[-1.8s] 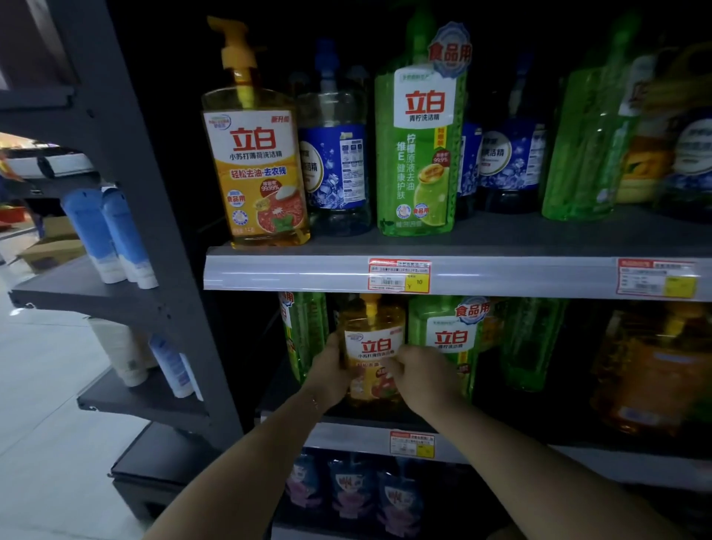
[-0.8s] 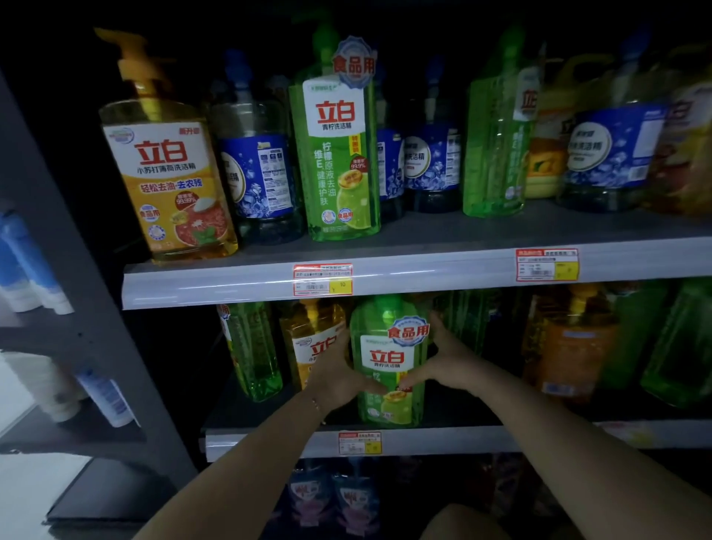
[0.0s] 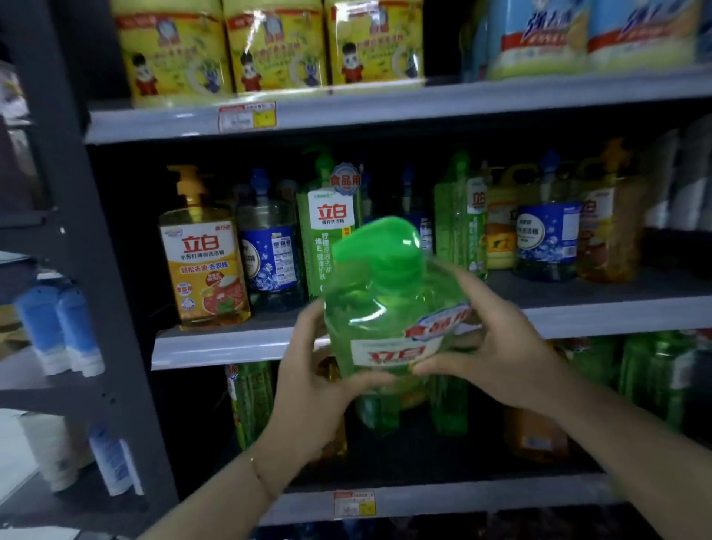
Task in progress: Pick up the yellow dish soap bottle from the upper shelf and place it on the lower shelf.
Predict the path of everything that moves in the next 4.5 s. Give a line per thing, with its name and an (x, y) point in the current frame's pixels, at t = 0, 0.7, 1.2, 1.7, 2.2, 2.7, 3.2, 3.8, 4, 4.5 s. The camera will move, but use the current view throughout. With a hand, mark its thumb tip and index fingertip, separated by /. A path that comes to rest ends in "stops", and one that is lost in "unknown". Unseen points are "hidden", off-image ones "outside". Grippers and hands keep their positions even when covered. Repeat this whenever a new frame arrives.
green dish soap pump bottle: (395, 328) (393, 237) (389, 243) (390, 234) stops
yellow dish soap pump bottle: (206, 265) (206, 265) (206, 265) (203, 264) (205, 263) (249, 267) (346, 393) (382, 407) (379, 405) (376, 407)
left hand: (398, 383)/(349, 303) (391, 256)/(368, 210) (387, 258)/(360, 239) (214, 275)/(166, 258) (233, 287)/(191, 258) (267, 318)/(234, 253) (361, 448)/(327, 380) (392, 435)/(370, 403) (392, 427)/(365, 401) (342, 440)/(328, 436)
right hand: (418, 369)/(421, 263) (409, 245)/(416, 185) (400, 240)/(409, 222) (277, 285)/(278, 270) (261, 297)/(262, 274) (260, 316)/(265, 230) (362, 444)/(355, 361) (397, 430)/(391, 387) (390, 409)/(390, 388) (336, 420)/(343, 423)

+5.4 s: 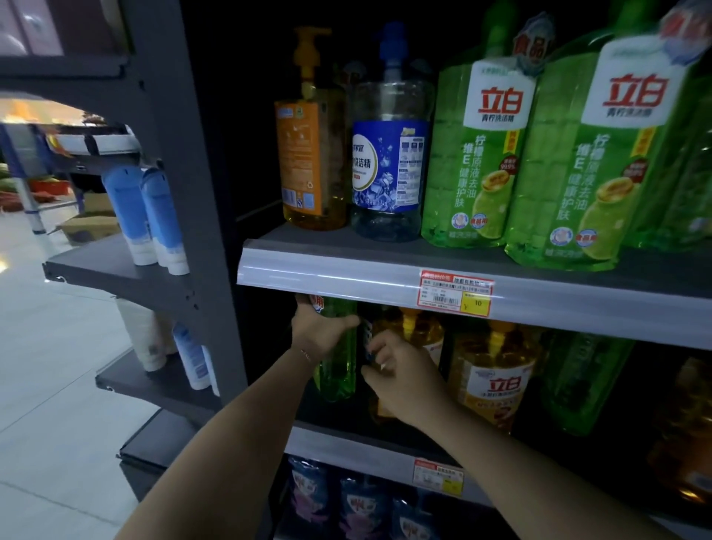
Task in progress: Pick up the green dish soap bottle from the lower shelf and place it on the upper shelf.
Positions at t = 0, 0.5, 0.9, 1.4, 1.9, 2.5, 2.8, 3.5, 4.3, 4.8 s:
green dish soap pump bottle: (335, 347) (322, 358) (300, 369) (300, 378) (413, 211) (469, 141) (459, 142) (424, 144) (482, 160) (482, 159)
left hand: (359, 317)/(311, 290) (353, 356)/(298, 302) (301, 411)/(274, 337) (304, 414)/(286, 328) (416, 270)/(379, 124) (477, 163)/(456, 55) (474, 142)/(452, 67) (456, 115)/(385, 81) (505, 123)/(463, 102) (406, 158)/(364, 164)
right hand: (359, 364)/(365, 343) (306, 377)/(337, 328) (299, 402)/(316, 339) (304, 412)/(323, 321) (443, 240)/(495, 53) (492, 135)/(556, 2) (484, 101)/outside (448, 84)/outside (529, 135)/(539, 71) (432, 221)/(412, 155)

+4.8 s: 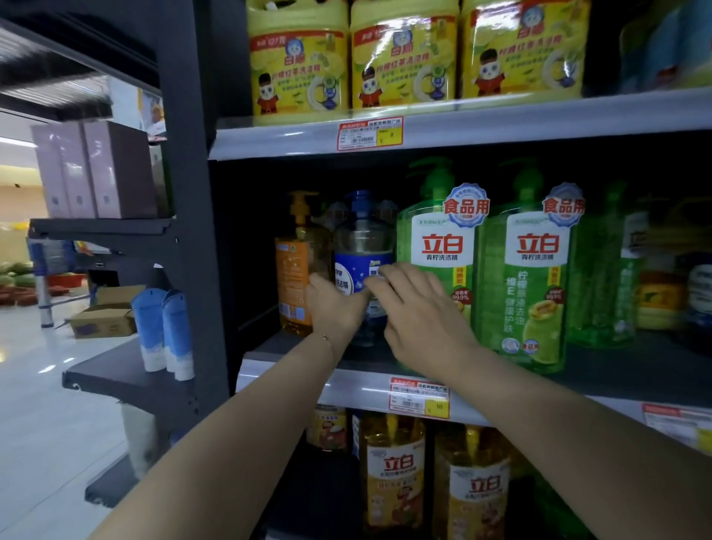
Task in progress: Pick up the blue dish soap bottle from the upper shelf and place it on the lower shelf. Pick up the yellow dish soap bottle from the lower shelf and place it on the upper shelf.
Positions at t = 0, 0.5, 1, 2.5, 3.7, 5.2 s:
blue-label clear dish soap pump bottle: (363, 278) (360, 283) (345, 289) (710, 519) (619, 514) (607, 510)
left hand: (375, 283)/(345, 283) (383, 303)/(348, 289) (356, 322)/(324, 289) outside/(604, 450) outside/(581, 478) unknown
right hand: (396, 335)/(375, 287) (408, 334)/(385, 299) (311, 280)/(364, 258) outside/(698, 443) (683, 527)/(673, 513) outside

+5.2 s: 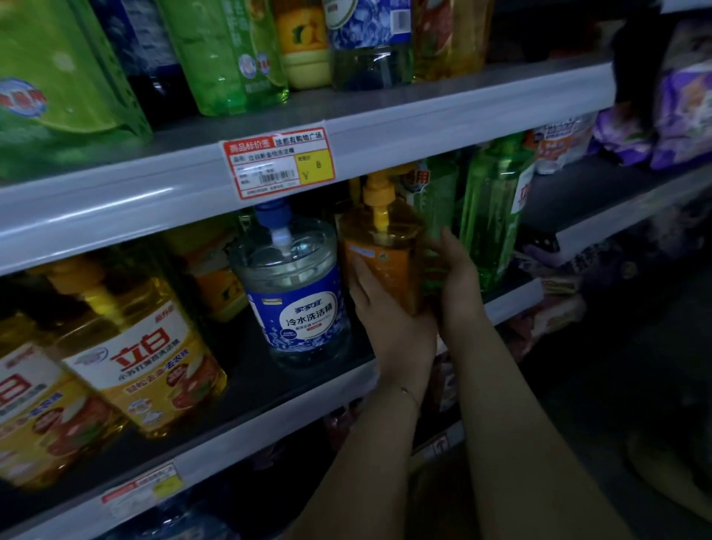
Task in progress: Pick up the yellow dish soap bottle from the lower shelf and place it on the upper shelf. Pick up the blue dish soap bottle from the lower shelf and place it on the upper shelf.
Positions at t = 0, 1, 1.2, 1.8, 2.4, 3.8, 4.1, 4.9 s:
yellow dish soap pump bottle: (28, 406) (28, 406) (28, 406) (28, 406) (28, 406) (88, 356) (86, 354) (13, 376)
yellow dish soap pump bottle: (385, 254) (299, 331) (271, 356) outside outside outside stops

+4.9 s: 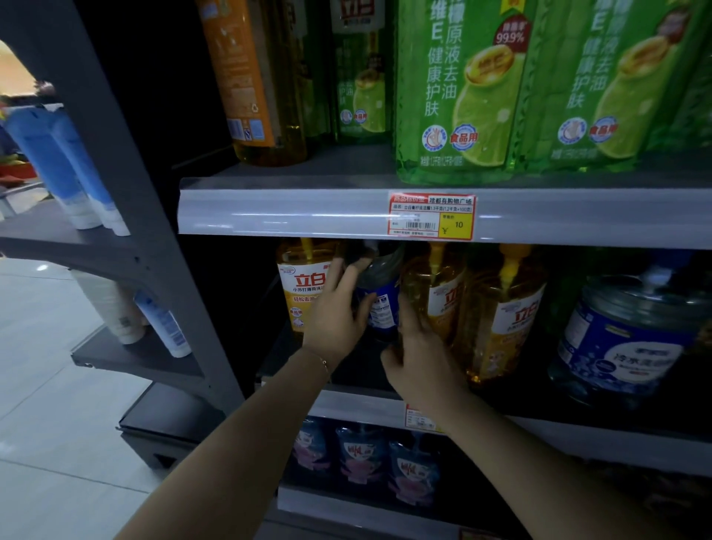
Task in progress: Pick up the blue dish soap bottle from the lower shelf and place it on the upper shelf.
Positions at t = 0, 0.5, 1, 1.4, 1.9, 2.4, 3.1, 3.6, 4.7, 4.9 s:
yellow dish soap pump bottle: (434, 301) (435, 302) (444, 306) (447, 308) stops
blue-label clear dish soap pump bottle: (380, 295) (385, 286) (390, 287) (390, 284) (374, 305) (375, 310) (414, 347) outside outside outside
left hand: (371, 294)/(366, 259) (361, 329)/(353, 296) (377, 320)/(364, 292) (384, 304)/(370, 276) (376, 336)/(355, 313) (406, 341)/(358, 301) (427, 401)/(389, 323) outside outside outside
right hand: (384, 342)/(399, 282) (364, 353)/(384, 299) (381, 346)/(397, 304) (391, 284)/(393, 293) (393, 317)/(389, 300) (377, 372)/(390, 329) (405, 400)/(417, 329) outside outside outside

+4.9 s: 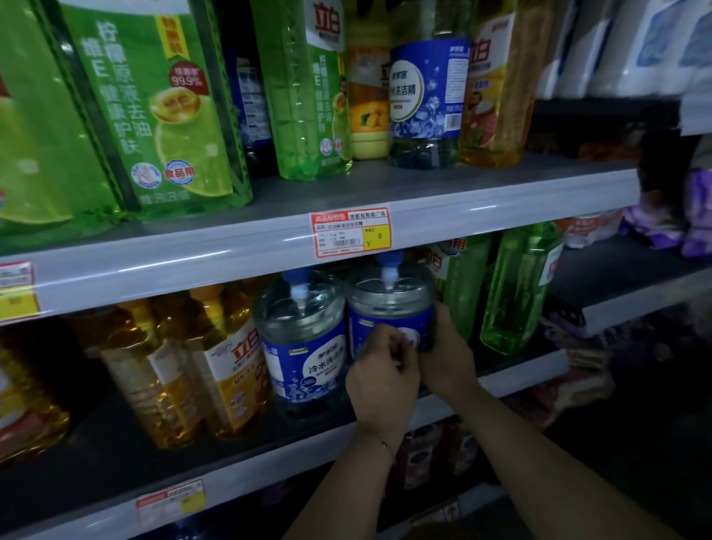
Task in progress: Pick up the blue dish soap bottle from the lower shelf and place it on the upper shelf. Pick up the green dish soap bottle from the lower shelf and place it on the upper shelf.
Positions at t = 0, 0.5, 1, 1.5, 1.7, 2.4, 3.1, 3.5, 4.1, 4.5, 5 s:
blue-label clear dish soap pump bottle: (390, 317) (371, 321) (371, 321) (371, 321) (371, 321) (371, 321) (371, 321) hidden hidden hidden hidden
green dish soap pump bottle: (457, 281) (455, 287) (454, 291) (454, 300) (461, 310) (483, 321) hidden outside outside outside outside
left hand: (405, 339)/(400, 346) (413, 348)/(410, 347) (424, 364)/(418, 352) (436, 354)/(422, 345) (459, 361)/(424, 345) (474, 395)/(443, 305) unknown
right hand: (395, 335)/(413, 303) (443, 305)/(474, 291) (429, 299)/(474, 281) (435, 312)/(463, 269) (450, 342)/(467, 278) (502, 398)/(498, 248) unknown

